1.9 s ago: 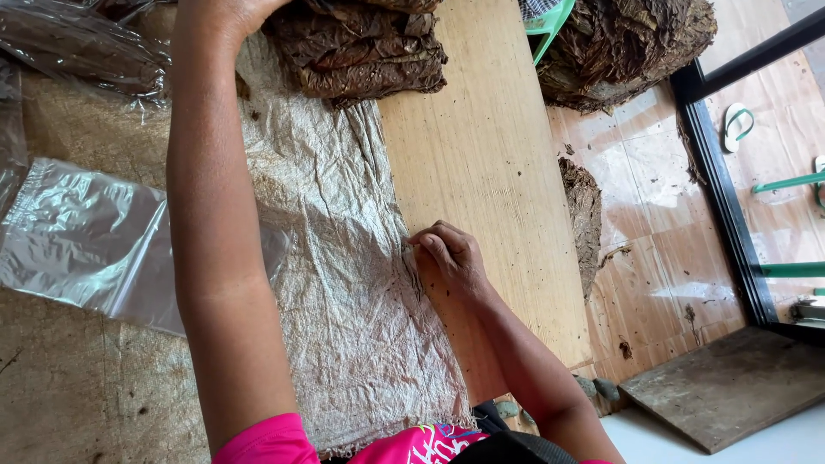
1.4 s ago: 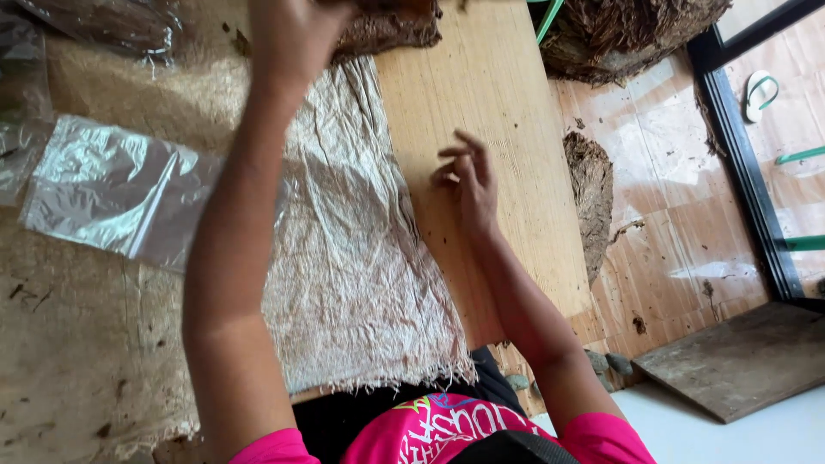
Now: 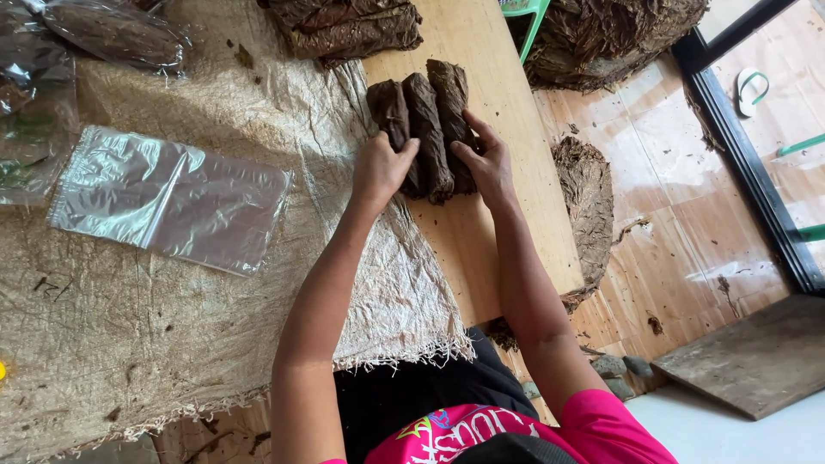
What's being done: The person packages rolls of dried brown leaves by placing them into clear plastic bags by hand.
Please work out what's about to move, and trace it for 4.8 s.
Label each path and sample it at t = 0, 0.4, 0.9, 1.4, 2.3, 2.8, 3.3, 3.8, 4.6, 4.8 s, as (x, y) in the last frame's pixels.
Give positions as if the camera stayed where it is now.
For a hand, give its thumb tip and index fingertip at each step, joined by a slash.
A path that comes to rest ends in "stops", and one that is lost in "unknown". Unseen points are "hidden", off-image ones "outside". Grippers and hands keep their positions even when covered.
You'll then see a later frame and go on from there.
dark reddish-brown bundle of rolled leaves: (392, 129) (380, 139) (336, 176) (334, 177) (334, 175) (334, 177) (335, 178) stops
left hand: (425, 146)/(403, 160) (370, 153)/(373, 147) (336, 191)/(341, 188) (332, 197)/(336, 181) (332, 194)/(336, 186) (332, 196)/(337, 194) (332, 198)/(336, 190) (334, 196)/(338, 198) stops
right hand: (451, 139)/(468, 103) (454, 133)/(466, 114) (696, 408)/(548, 305) outside outside unknown

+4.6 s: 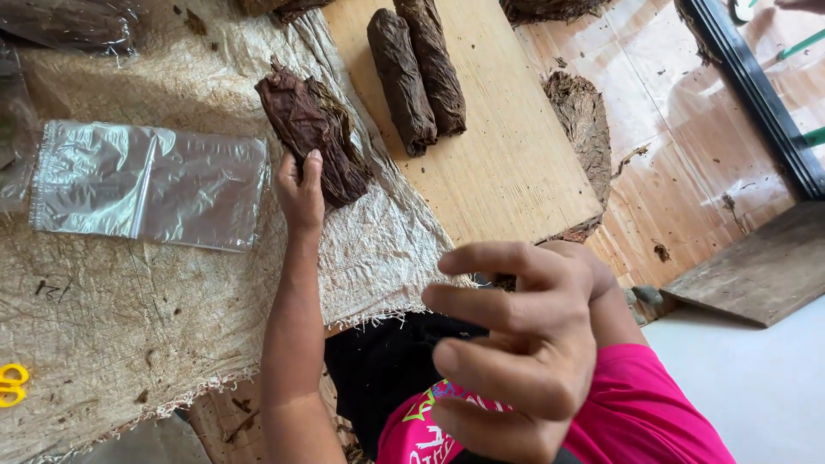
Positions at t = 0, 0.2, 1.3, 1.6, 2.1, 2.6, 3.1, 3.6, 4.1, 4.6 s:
dark reddish-brown bundle of rolled leaves: (313, 135) (315, 136) (315, 134) (315, 132) (316, 130) (315, 135) (360, 120) (364, 136) (345, 160) (348, 172)
clear plastic bag: hidden hidden hidden hidden hidden hidden hidden hidden (171, 191) (263, 136)
left hand: (314, 155)/(319, 159) (316, 155)/(321, 156) (317, 151)/(322, 150) (315, 151)/(321, 147) (314, 154)/(315, 132) (328, 155)/(333, 153) (340, 181)/(331, 143) (211, 203)/(205, 203) (171, 183)/(168, 171) (328, 179)/(322, 176)
right hand: (446, 366)/(466, 364) (533, 396)/(559, 415) outside/(777, 428) (692, 457)/(717, 431) (335, 115)/(344, 90) (321, 133)/(311, 96) (352, 122)/(355, 100) (368, 123)/(346, 100) (345, 153)/(327, 143) (321, 173)/(330, 172)

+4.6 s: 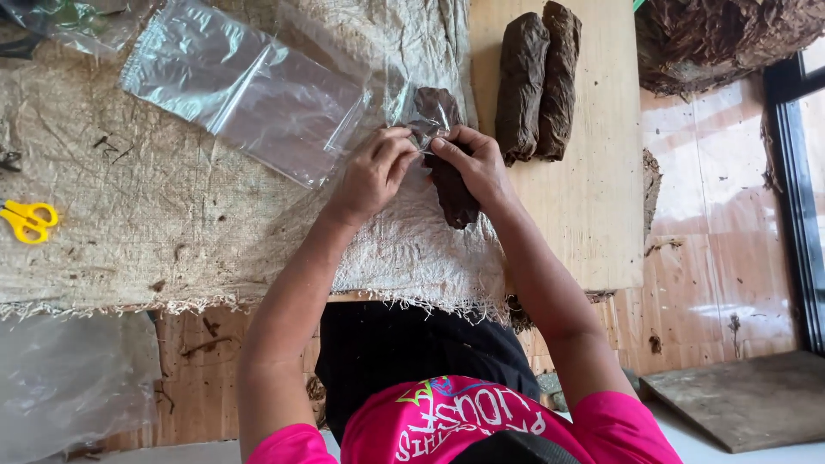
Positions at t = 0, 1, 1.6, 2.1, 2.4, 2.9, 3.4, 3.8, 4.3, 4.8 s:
dark reddish-brown bundle of rolled leaves: (446, 157) (481, 143) (466, 156) (496, 134) (456, 155) (459, 175) (457, 151) (469, 160) (458, 151) (468, 153)
clear plastic bag: (380, 90) (428, 84) (404, 91) (380, 85) (387, 71) (397, 92) (455, 63) (453, 100) (455, 127) (482, 165)
clear plastic bag: (342, 58) (277, 57) (126, 171) stops
left hand: (417, 155)/(413, 150) (253, 74)/(261, 37) (472, 172)/(460, 145) (377, 124)/(391, 80) (396, 139)/(423, 91) (425, 159)/(465, 128) (452, 184)/(500, 158) (443, 208)/(502, 178) (465, 257)/(522, 231) (498, 296)/(557, 295)
right hand: (423, 148)/(427, 150) (477, 136)/(487, 138) (454, 146)/(463, 148) (491, 129)/(488, 123) (457, 170)/(448, 146) (443, 178)/(432, 165) (470, 143)/(466, 104) (461, 153)/(458, 103) (448, 158)/(444, 105) (452, 155)/(471, 101)

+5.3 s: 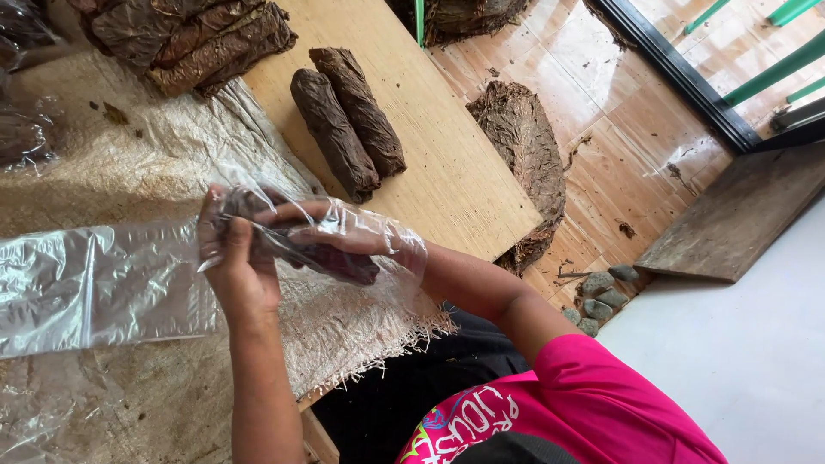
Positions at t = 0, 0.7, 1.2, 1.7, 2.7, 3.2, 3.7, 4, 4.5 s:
dark reddish-brown bundle of rolled leaves: (294, 236) (296, 235) (278, 233) (268, 223) (57, 305) (199, 251) (163, 265) (193, 257) (328, 374)
clear plastic bag: (309, 238) (322, 241) (304, 238) (297, 224) (90, 287) (199, 244) (170, 267) (200, 265) (331, 382)
left hand: (232, 220)/(211, 194) (277, 222)/(274, 208) (248, 225)/(259, 215) (257, 224)/(265, 217) (28, 315)/(36, 295) (204, 253)/(167, 244) (137, 265)/(140, 245) (165, 270)/(171, 244) (351, 408)/(316, 272)
right hand: (292, 235)/(259, 218) (278, 245)/(277, 193) (287, 251)/(268, 207) (281, 240)/(265, 203) (299, 237)/(292, 145) (267, 287)/(267, 183) (290, 280)/(249, 281) (274, 275)/(246, 268) (316, 399)/(281, 392)

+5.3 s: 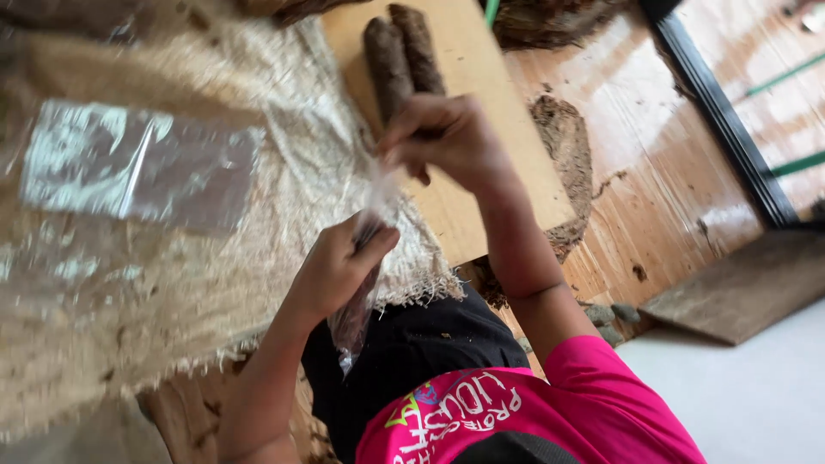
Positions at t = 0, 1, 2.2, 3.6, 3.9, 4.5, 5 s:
dark reddish-brown bundle of rolled leaves: (357, 290) (345, 329) (334, 344) (375, 364) hidden hidden hidden
clear plastic bag: (361, 271) (348, 318) (344, 332) (402, 340) (394, 331) (382, 315) (389, 305)
left hand: (395, 238)/(381, 254) (399, 272)/(384, 281) (391, 295)/(377, 298) (418, 356)/(406, 362) (421, 351)/(431, 320) (349, 333)/(362, 308) (365, 335)/(376, 326)
right hand: (384, 153)/(383, 140) (381, 218)/(391, 199) (392, 225)/(375, 219) (470, 311)/(431, 314) (440, 326)/(405, 323) (463, 298)/(418, 294) (458, 292)/(427, 293)

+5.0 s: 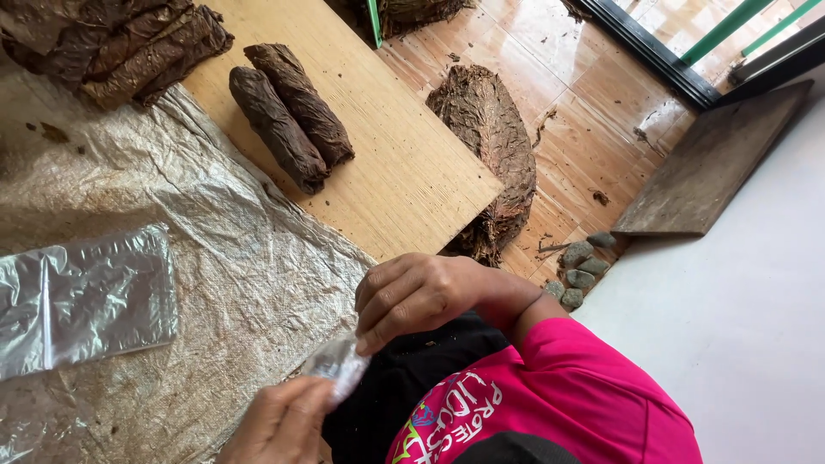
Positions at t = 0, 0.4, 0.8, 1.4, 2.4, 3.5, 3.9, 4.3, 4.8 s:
dark reddish-brown bundle of rolled leaves: hidden (313, 155) (269, 208) (345, 374) (348, 339) (323, 303) (318, 301) (307, 320) (309, 324)
clear plastic bag: (335, 370) (313, 155) (270, 217) (343, 367) (348, 339) (319, 297) (315, 298) (304, 315) (306, 318)
left hand: (330, 402)/(339, 387) (262, 260)/(260, 265) (266, 255)/(261, 268) (317, 312)/(309, 308) (313, 274)/(309, 272) (270, 243)/(266, 241) (265, 239)/(265, 233) (272, 240)/(258, 238) (273, 240)/(263, 236)
right hand: (388, 339)/(360, 351) (298, 259)/(292, 250) (293, 275)/(283, 269) (368, 323)/(327, 321) (306, 267)/(295, 264) (274, 243)/(277, 236) (270, 244)/(270, 238) (273, 242)/(257, 227) (282, 237)/(280, 232)

